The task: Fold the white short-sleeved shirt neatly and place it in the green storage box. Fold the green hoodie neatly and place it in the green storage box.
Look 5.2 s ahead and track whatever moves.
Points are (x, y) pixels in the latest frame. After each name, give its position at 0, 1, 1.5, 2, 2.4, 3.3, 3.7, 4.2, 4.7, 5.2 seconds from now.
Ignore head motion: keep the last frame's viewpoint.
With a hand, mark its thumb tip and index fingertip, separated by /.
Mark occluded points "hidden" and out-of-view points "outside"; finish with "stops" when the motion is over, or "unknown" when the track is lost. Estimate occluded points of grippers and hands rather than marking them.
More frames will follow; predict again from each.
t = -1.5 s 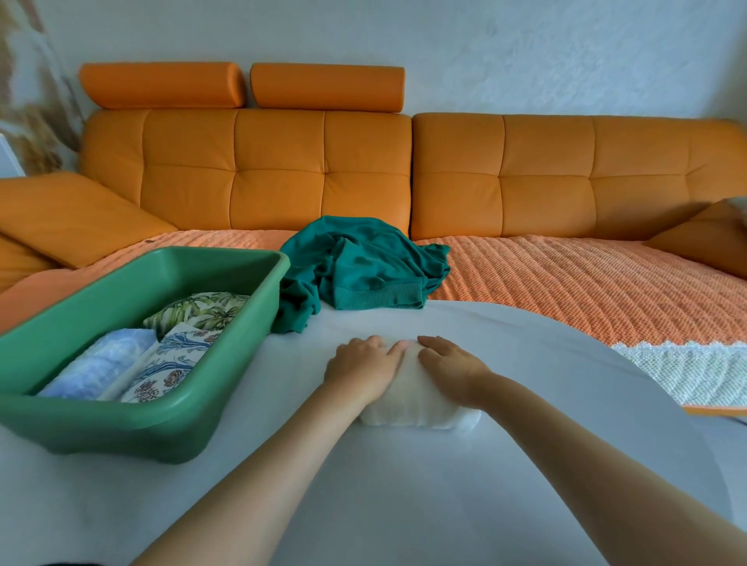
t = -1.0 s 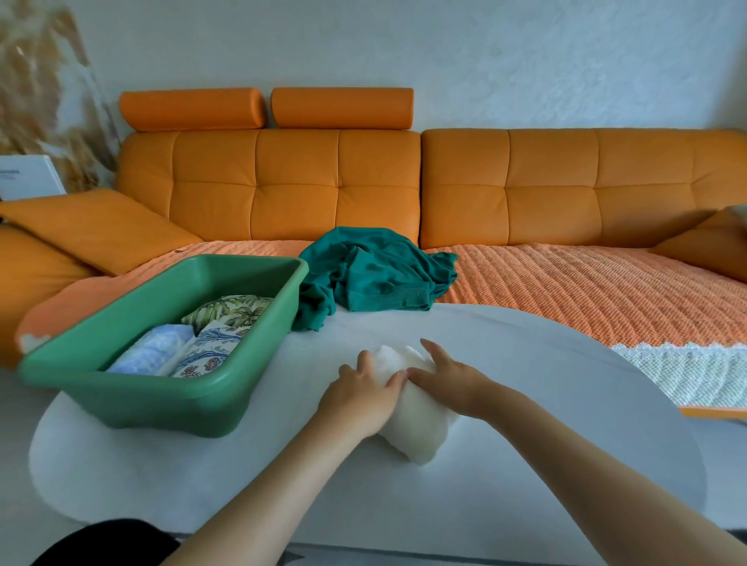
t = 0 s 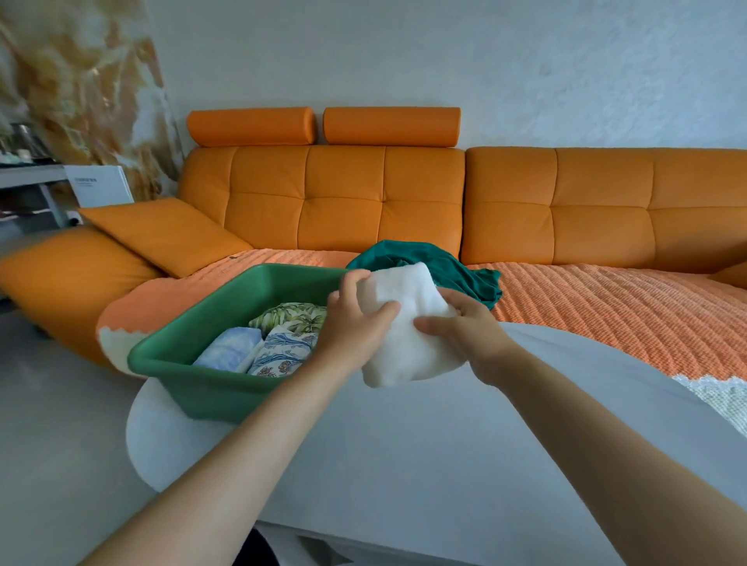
folded white shirt: (406, 327) (286, 299) (295, 308) (294, 309) (289, 299) stops
green hoodie: (432, 264) (432, 264) (432, 264) (432, 264) (432, 264) (423, 275) (446, 279) (471, 354) (466, 382) (481, 401)
left hand: (395, 301)/(374, 274) (286, 279)/(284, 268) (289, 295)/(299, 278) (286, 294)/(302, 282) (321, 222)/(332, 221) (404, 296)/(410, 287) (435, 297)/(446, 300) (460, 401)/(448, 403) (454, 354)/(455, 317) (468, 357)/(465, 374)
right hand: (414, 324)/(416, 297) (289, 297)/(302, 257) (299, 308)/(312, 280) (296, 311)/(305, 285) (367, 248)/(361, 234) (433, 291)/(434, 289) (467, 313)/(472, 321) (486, 413)/(487, 416) (482, 352)/(463, 323) (495, 382)/(485, 388)

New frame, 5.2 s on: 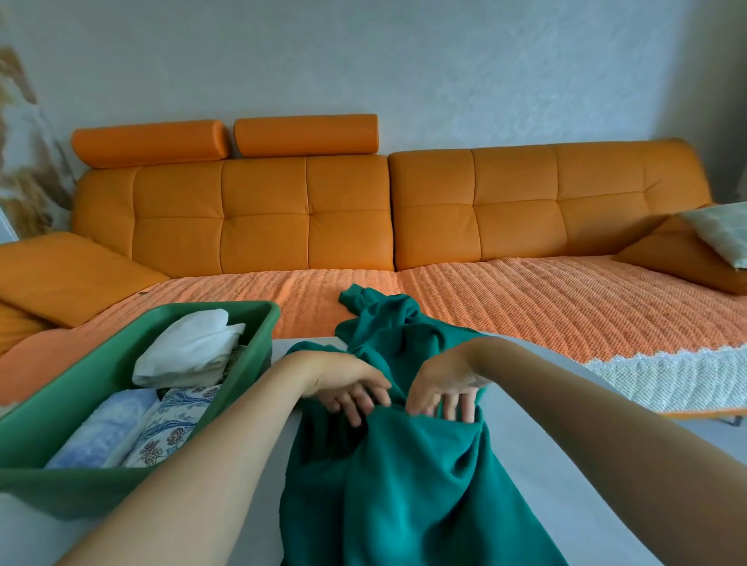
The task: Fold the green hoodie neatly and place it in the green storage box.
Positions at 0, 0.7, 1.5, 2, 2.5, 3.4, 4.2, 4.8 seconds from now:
green hoodie: (403, 438) (419, 432) (464, 432) (461, 442) (474, 437) (470, 428) (482, 433) (485, 437)
left hand: (386, 391)/(385, 408) (332, 389)/(330, 396) (429, 367)/(426, 345) (384, 312)/(400, 316) (465, 286)/(478, 285) (423, 355)/(428, 327) (433, 312)/(448, 308) (448, 364)/(449, 362)
right hand: (414, 415)/(408, 420) (449, 378)/(442, 374) (548, 348)/(548, 355) (456, 367)/(441, 315) (469, 341)/(473, 275) (522, 320)/(511, 314) (543, 343)/(551, 337) (489, 352)/(487, 340)

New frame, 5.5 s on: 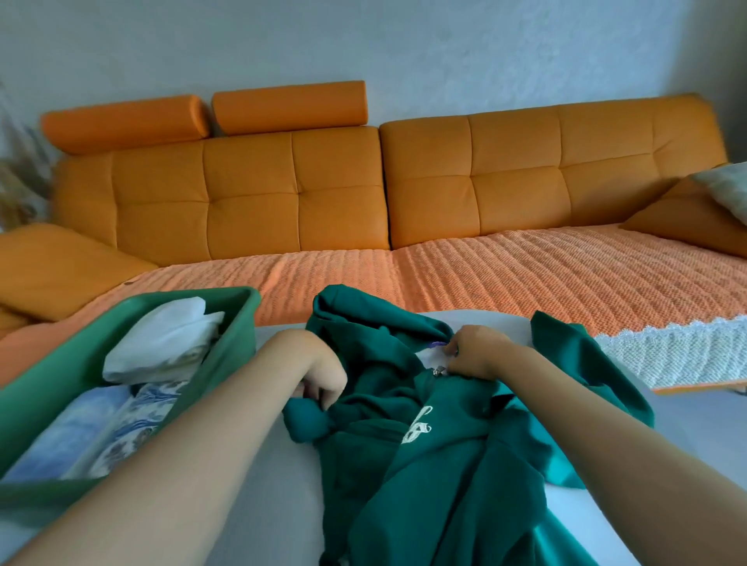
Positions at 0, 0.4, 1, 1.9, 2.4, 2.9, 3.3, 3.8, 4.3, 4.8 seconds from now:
green hoodie: (444, 443) (440, 442) (434, 431) (420, 435) (414, 419) (417, 410) (417, 416) (418, 415) (405, 396) (405, 401)
left hand: (320, 404)/(311, 411) (335, 360)/(338, 348) (276, 376)/(270, 366) (325, 333)/(317, 340) (351, 308)/(356, 312) (342, 280)/(353, 269) (376, 304)/(384, 310) (369, 327)/(375, 319) (354, 284)/(347, 257) (352, 346)/(365, 325)
right hand: (444, 366)/(456, 366) (362, 355)/(378, 292) (414, 293)/(425, 286) (403, 322)/(411, 316) (389, 315)/(388, 314) (437, 274)/(416, 263) (429, 297)/(422, 302) (433, 315)/(434, 316) (395, 294)/(392, 279) (375, 350)/(376, 329)

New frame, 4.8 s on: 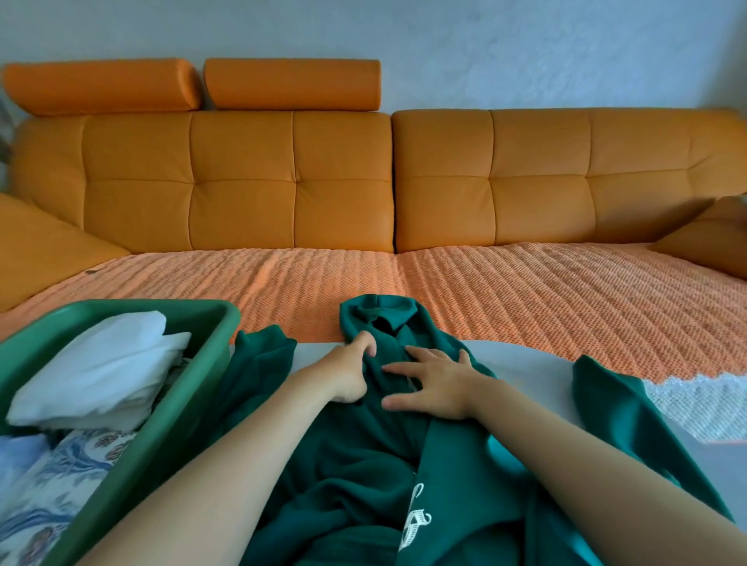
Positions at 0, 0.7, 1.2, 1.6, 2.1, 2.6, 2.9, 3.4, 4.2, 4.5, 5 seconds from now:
green hoodie: (418, 467) (420, 476) (446, 529) (478, 496) (476, 503) (461, 517) (435, 518) (405, 492) outside outside outside
left hand: (351, 385)/(369, 358) (364, 345)/(376, 332) (504, 530)/(490, 499) (520, 348)/(521, 355) (473, 393)/(494, 400) (385, 386)/(404, 380) (326, 501)/(352, 459) (281, 434)/(325, 390) outside/(373, 555) outside outside/(382, 552)
right hand: (384, 400)/(383, 365) (461, 378)/(453, 348) (578, 502)/(604, 489) (648, 381)/(641, 361) (598, 442)/(551, 428) (516, 398)/(466, 386) (411, 461)/(383, 430) (378, 431)/(381, 391) (576, 544)/(533, 555) (527, 552)/(491, 519) outside

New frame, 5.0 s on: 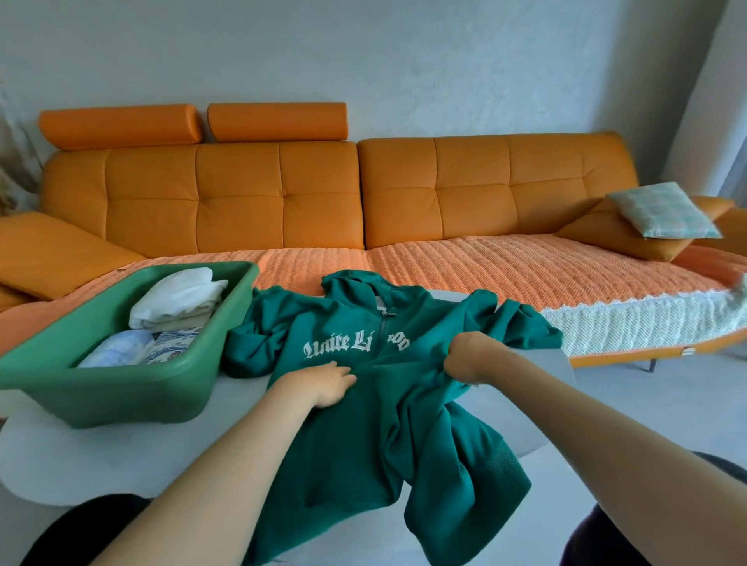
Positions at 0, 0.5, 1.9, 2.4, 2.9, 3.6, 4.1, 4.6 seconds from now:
green hoodie: (385, 397) (394, 402) (419, 382) (403, 375) (420, 405) (411, 390) (395, 376) (382, 343)
left hand: (355, 383)/(352, 373) (424, 411)/(407, 395) (416, 408)/(405, 364) (429, 447)/(438, 383) (393, 403)/(383, 446) (380, 311)/(387, 323) (353, 307)/(333, 289) (314, 266)/(315, 269)
right hand: (460, 362)/(465, 373) (450, 407)/(460, 406) (456, 369)/(474, 343) (491, 357)/(464, 350) (511, 389)/(535, 420) (440, 304)/(432, 316) (416, 300)/(412, 288) (414, 252)/(417, 254)

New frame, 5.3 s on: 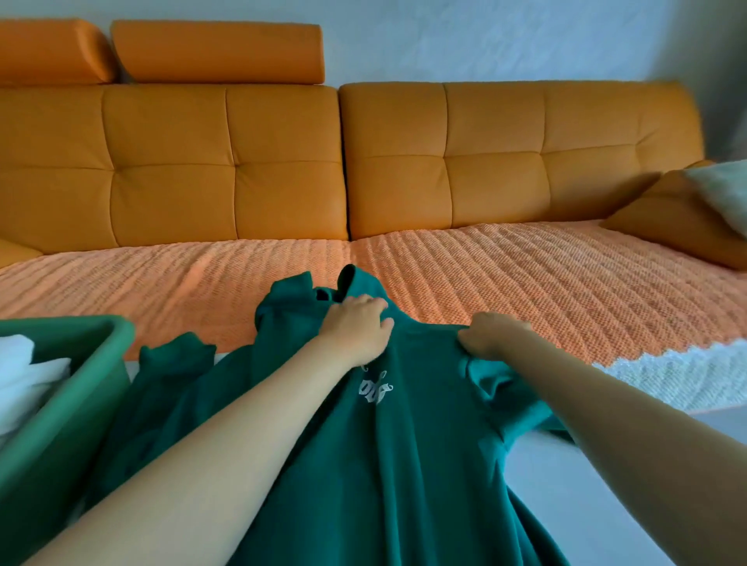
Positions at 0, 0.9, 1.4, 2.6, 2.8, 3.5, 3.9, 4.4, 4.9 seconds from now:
green hoodie: (391, 438) (407, 467) (368, 466) (352, 508) outside outside outside outside outside
left hand: (392, 314)/(384, 298) (350, 341)/(363, 328) (171, 475)/(228, 409) (159, 477)/(178, 426) (173, 506)/(218, 451) outside outside outside outside
right hand: (465, 329)/(474, 330) (392, 361)/(381, 335) (248, 476)/(258, 389) (312, 483)/(299, 403) (296, 511)/(283, 483) outside outside outside outside/(539, 562)

